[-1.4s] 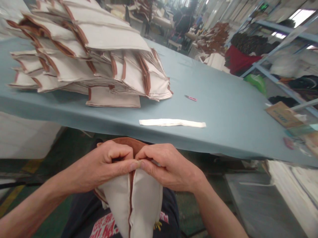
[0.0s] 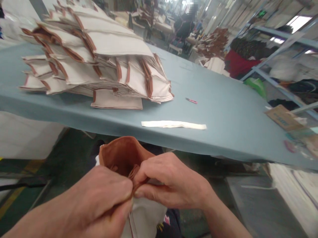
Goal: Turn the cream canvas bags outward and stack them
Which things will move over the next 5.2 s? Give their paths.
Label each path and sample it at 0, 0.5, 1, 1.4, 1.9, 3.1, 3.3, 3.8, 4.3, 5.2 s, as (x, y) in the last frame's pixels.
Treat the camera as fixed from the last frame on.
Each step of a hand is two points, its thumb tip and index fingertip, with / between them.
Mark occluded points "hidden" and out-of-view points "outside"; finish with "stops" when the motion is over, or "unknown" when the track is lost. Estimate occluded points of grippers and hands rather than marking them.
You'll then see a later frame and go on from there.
cream canvas bag with brown lining: (135, 202) (130, 197) (133, 193) (134, 192) (134, 193) (131, 186) (134, 187) (131, 188) stops
right hand: (129, 192)/(140, 197) (131, 183)/(140, 182) (135, 186)/(145, 176) (138, 184)/(149, 177) (141, 185)/(153, 177) (153, 154)/(157, 160) (159, 159)/(162, 165) (155, 155)/(159, 161) (152, 153)/(158, 159) (153, 153)/(159, 159)

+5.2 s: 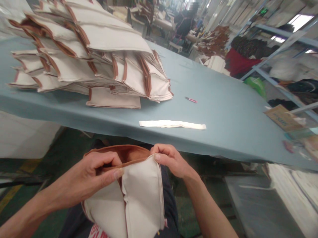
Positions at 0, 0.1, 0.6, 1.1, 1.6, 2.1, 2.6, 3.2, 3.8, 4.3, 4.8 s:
left hand: (122, 168)/(107, 181) (122, 169)/(106, 182) (122, 168)/(109, 181) (125, 161)/(116, 174) (125, 159)/(116, 173) (125, 158)/(116, 172) (126, 158)/(117, 171) (128, 158)/(116, 169) (127, 157)/(115, 168) (127, 156)/(116, 167) (124, 158)/(113, 172)

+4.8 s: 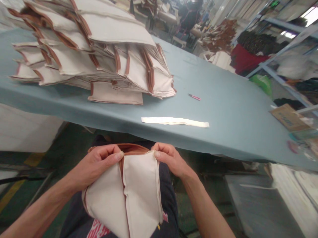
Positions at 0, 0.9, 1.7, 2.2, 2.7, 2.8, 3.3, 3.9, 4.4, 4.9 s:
cream canvas bag with brown lining: (124, 189) (125, 189) (125, 185) (127, 191) (133, 191) (134, 191) (137, 191) (133, 192) stops
right hand: (151, 153)/(155, 159) (151, 154)/(156, 160) (141, 163)/(151, 164) (133, 179)/(148, 177) (143, 173)/(153, 173) (145, 173)/(154, 173) (141, 172)/(151, 168) (139, 171)/(150, 169) (142, 168)/(149, 170) (142, 166)/(144, 160)

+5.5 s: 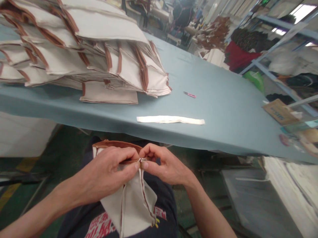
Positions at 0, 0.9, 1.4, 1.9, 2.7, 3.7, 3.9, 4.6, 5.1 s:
cream canvas bag with brown lining: (128, 192) (130, 192) (131, 196) (126, 196) (119, 197) (114, 194) (117, 187) (118, 177) (117, 175)
left hand: (137, 162)/(127, 175) (133, 168)/(123, 180) (133, 172)/(125, 189) (127, 169)/(130, 178) (125, 171)/(122, 192) (117, 157)/(115, 172) (119, 151)/(120, 165) (123, 154)/(122, 168) (124, 158)/(122, 170)
right hand: (132, 168)/(141, 163) (126, 182)/(140, 170) (125, 184)/(138, 173) (134, 166)/(136, 173) (122, 181)/(134, 171) (108, 168)/(121, 167) (122, 163)/(123, 161) (139, 178)/(125, 171) (117, 165)/(122, 163)

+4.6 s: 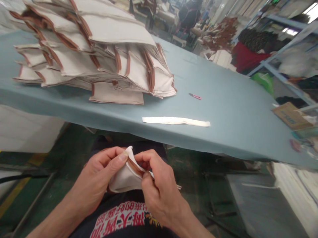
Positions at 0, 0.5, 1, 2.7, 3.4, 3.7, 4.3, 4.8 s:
cream canvas bag with brown lining: (127, 175) (126, 173) (129, 172) (126, 192) (131, 193) (128, 195) (130, 199) (130, 202)
left hand: (132, 153)/(129, 167) (132, 156)/(130, 168) (135, 156)/(131, 169) (121, 174)/(120, 182) (119, 182)/(132, 179) (117, 185)/(131, 183) (120, 182)/(126, 192) (132, 181)/(110, 199)
right hand: (146, 177)/(133, 169) (125, 164)/(130, 162) (146, 176)/(135, 164) (113, 178)/(142, 179) (128, 167)/(140, 180) (122, 186)/(141, 188) (122, 198)/(140, 192) (130, 204)/(143, 202)

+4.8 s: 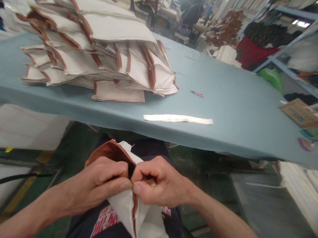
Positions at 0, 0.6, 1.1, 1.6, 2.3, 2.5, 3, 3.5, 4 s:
cream canvas bag with brown lining: (130, 195) (130, 192) (138, 189) (140, 188) (145, 191) (146, 189) (147, 185) (147, 177) (130, 175)
left hand: (133, 175)/(112, 192) (126, 173)/(117, 192) (141, 172)/(124, 190) (141, 174)/(122, 188) (140, 184)/(123, 199) (145, 188)/(121, 203) (151, 182)/(129, 198) (150, 167)/(140, 192) (131, 159)/(122, 181)
right hand: (130, 197)/(143, 195) (126, 189)/(139, 195) (134, 183)/(148, 186) (141, 176)/(145, 183) (140, 185)/(150, 188) (141, 197)/(155, 188) (143, 159)/(157, 172) (140, 146)/(145, 161) (131, 182)/(145, 174)

